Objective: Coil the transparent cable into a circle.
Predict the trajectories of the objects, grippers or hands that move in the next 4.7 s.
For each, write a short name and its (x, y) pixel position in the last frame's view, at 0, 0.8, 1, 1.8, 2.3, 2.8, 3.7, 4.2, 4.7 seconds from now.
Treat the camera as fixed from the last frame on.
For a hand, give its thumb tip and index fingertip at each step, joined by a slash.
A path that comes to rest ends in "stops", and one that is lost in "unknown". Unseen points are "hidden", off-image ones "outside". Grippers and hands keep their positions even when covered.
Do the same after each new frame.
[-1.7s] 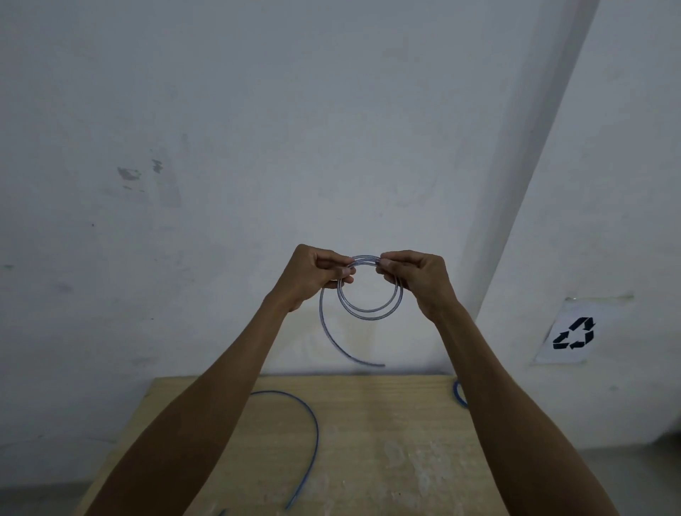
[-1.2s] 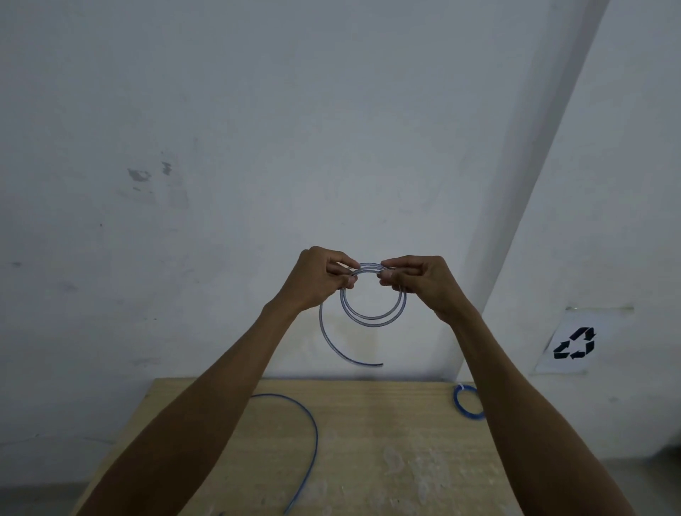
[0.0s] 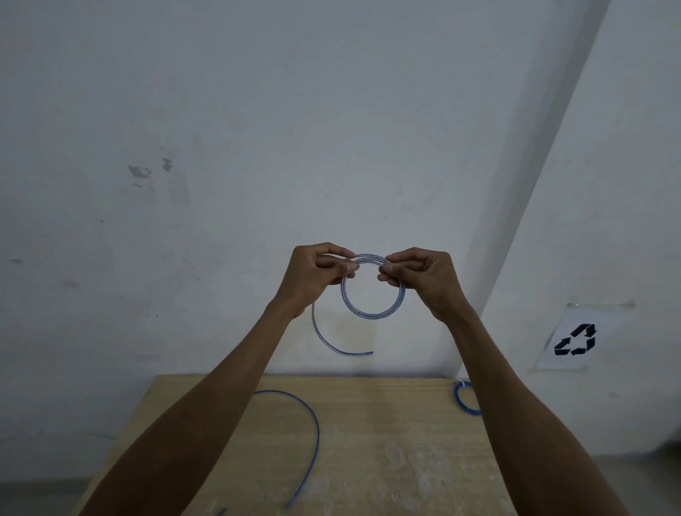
transparent cable: (372, 287) (377, 268) (374, 279) (372, 286) (380, 287) (379, 286) (368, 262) (367, 265) (369, 276)
left hand: (354, 266)/(352, 258) (361, 268)/(349, 256) (367, 258)/(360, 231) (353, 263)/(356, 253) (362, 273)/(362, 259) (363, 276)/(361, 259) (345, 261)/(341, 248) (345, 263)/(343, 249) (348, 262)/(351, 249)
right hand: (387, 267)/(388, 262) (396, 252)/(397, 248) (389, 260)/(388, 256) (391, 267)/(389, 256) (390, 265)/(391, 259) (392, 265)/(391, 256) (398, 265)/(402, 247) (398, 263)/(389, 244) (393, 257)/(388, 251)

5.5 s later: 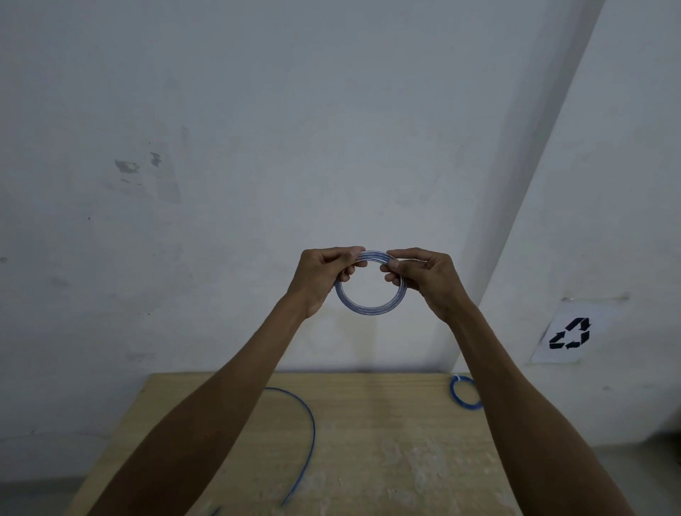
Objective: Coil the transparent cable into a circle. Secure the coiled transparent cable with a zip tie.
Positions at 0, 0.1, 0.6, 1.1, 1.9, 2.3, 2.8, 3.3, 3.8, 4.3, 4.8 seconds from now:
transparent cable: (370, 283) (372, 286) (381, 300) (380, 304) (375, 300) (378, 300) (387, 294) (388, 297) (398, 332) (406, 371) (410, 372)
left hand: (356, 254)/(363, 254) (356, 258)/(363, 258) (367, 273)/(372, 268) (367, 273)/(370, 271) (366, 271)/(368, 263) (363, 270)/(368, 268) (367, 266)/(369, 261) (376, 273)/(378, 267) (386, 306)/(389, 305) (392, 347)/(395, 346) (396, 347)/(399, 347)
right hand: (392, 264)/(388, 256) (395, 266)/(389, 257) (403, 280)/(400, 273) (404, 299)/(398, 274) (402, 279)/(394, 272) (398, 283)/(395, 269) (409, 275)/(407, 267) (407, 283)/(407, 272) (417, 322)/(417, 310) (432, 415)/(426, 413) outside

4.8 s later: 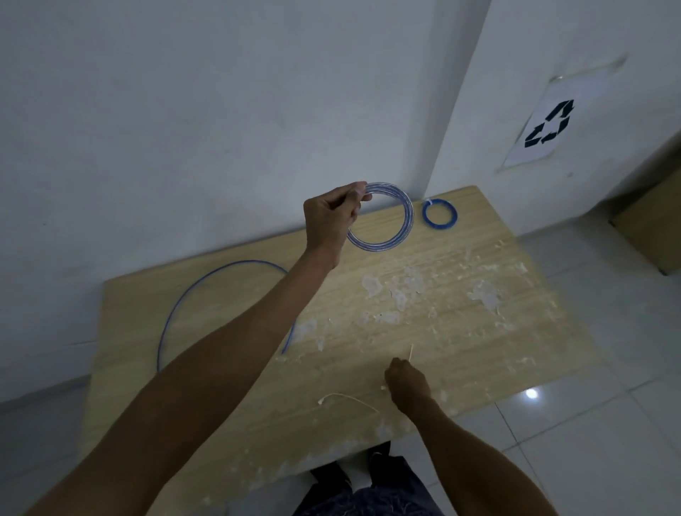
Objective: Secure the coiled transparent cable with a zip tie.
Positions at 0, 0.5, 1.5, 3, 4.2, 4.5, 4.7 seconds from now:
transparent cable: (379, 217) (369, 163) (355, 46) (297, 85) (312, 79) stops
white zip tie: (410, 355) (403, 374) outside outside hidden hidden hidden
left hand: (359, 193)/(362, 191) (341, 141)/(344, 139) outside (255, 38)/(261, 29) (273, 27)/outside (272, 28)/outside (269, 26)/outside
right hand: (397, 382)/(394, 377) (397, 383)/(394, 376) outside (300, 99)/(282, 63) outside outside outside

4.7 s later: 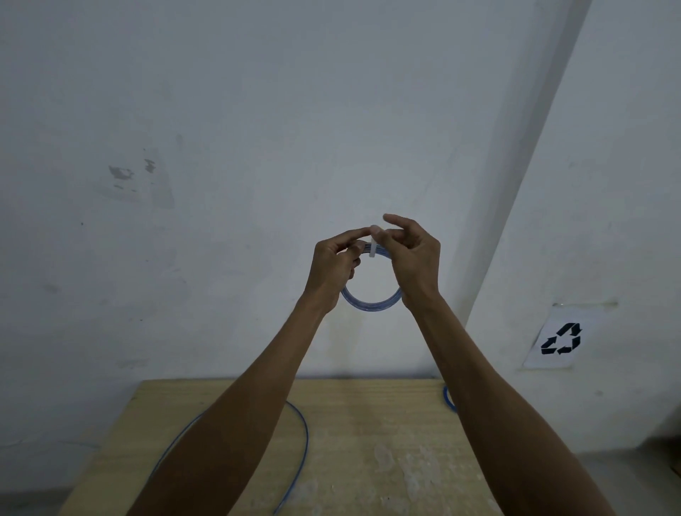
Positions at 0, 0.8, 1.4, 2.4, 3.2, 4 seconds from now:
transparent cable: (371, 278) (379, 310) (358, 294) (357, 293) (354, 288) (392, 312)
white zip tie: (373, 243) (384, 264) (362, 259) (358, 266) (355, 260) (395, 271)
left hand: (357, 248)/(371, 230) (368, 276)/(381, 271) (346, 262)/(356, 260) (354, 262)/(357, 264) (352, 254)/(353, 259) (391, 280)/(393, 278)
right hand: (375, 228)/(380, 221) (387, 236)/(387, 234) (373, 280)/(374, 272) (373, 273)/(374, 264) (371, 270)/(373, 262) (399, 258)/(395, 266)

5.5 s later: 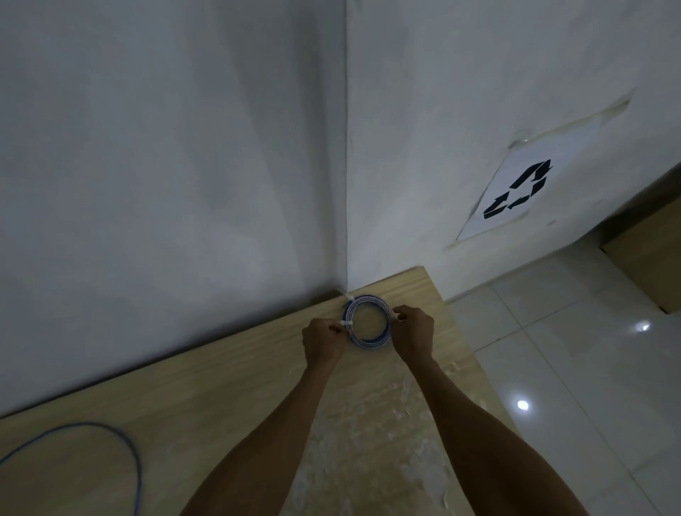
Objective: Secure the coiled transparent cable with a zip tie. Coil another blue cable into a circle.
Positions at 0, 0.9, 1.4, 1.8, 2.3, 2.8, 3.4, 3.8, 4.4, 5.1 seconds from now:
transparent cable: (369, 321) (367, 317) (351, 327) stops
white zip tie: (343, 322) (339, 319) (326, 323) stops
blue cable: (69, 425) (69, 425) (69, 425) (69, 425) (3, 480) (115, 394) (106, 357) (47, 343) outside outside
left hand: (348, 332)/(345, 330) (351, 329)/(347, 329) (324, 360)/(322, 342) (214, 450)/(211, 417) outside outside outside unknown
right hand: (394, 322)/(395, 311) (380, 329)/(386, 310) (365, 350)/(388, 320) (274, 429)/(299, 393) outside/(124, 475) outside unknown

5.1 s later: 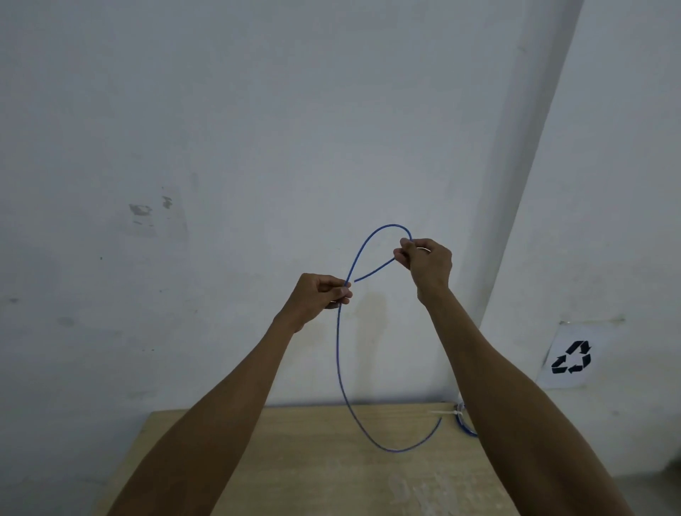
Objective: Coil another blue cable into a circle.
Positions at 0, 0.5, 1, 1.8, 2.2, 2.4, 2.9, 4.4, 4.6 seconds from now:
blue cable: (339, 314) (334, 286) (341, 291) (343, 294) (346, 301) (342, 304) (334, 299) (352, 305) (351, 306)
left hand: (344, 290)/(347, 287) (333, 274)/(339, 273) (332, 269)/(338, 270) (339, 281)/(346, 271) (349, 283)/(350, 276) (344, 285)/(346, 279) (334, 283)/(339, 275) (336, 273)/(337, 270) (327, 278)/(326, 274)
right hand: (406, 243)/(405, 247) (387, 272)/(388, 276) (376, 277)/(377, 268) (383, 275)/(380, 271) (367, 280)/(364, 275) (368, 284)/(365, 277) (367, 281)/(365, 277) (370, 323)/(369, 321) (377, 312)/(381, 302)

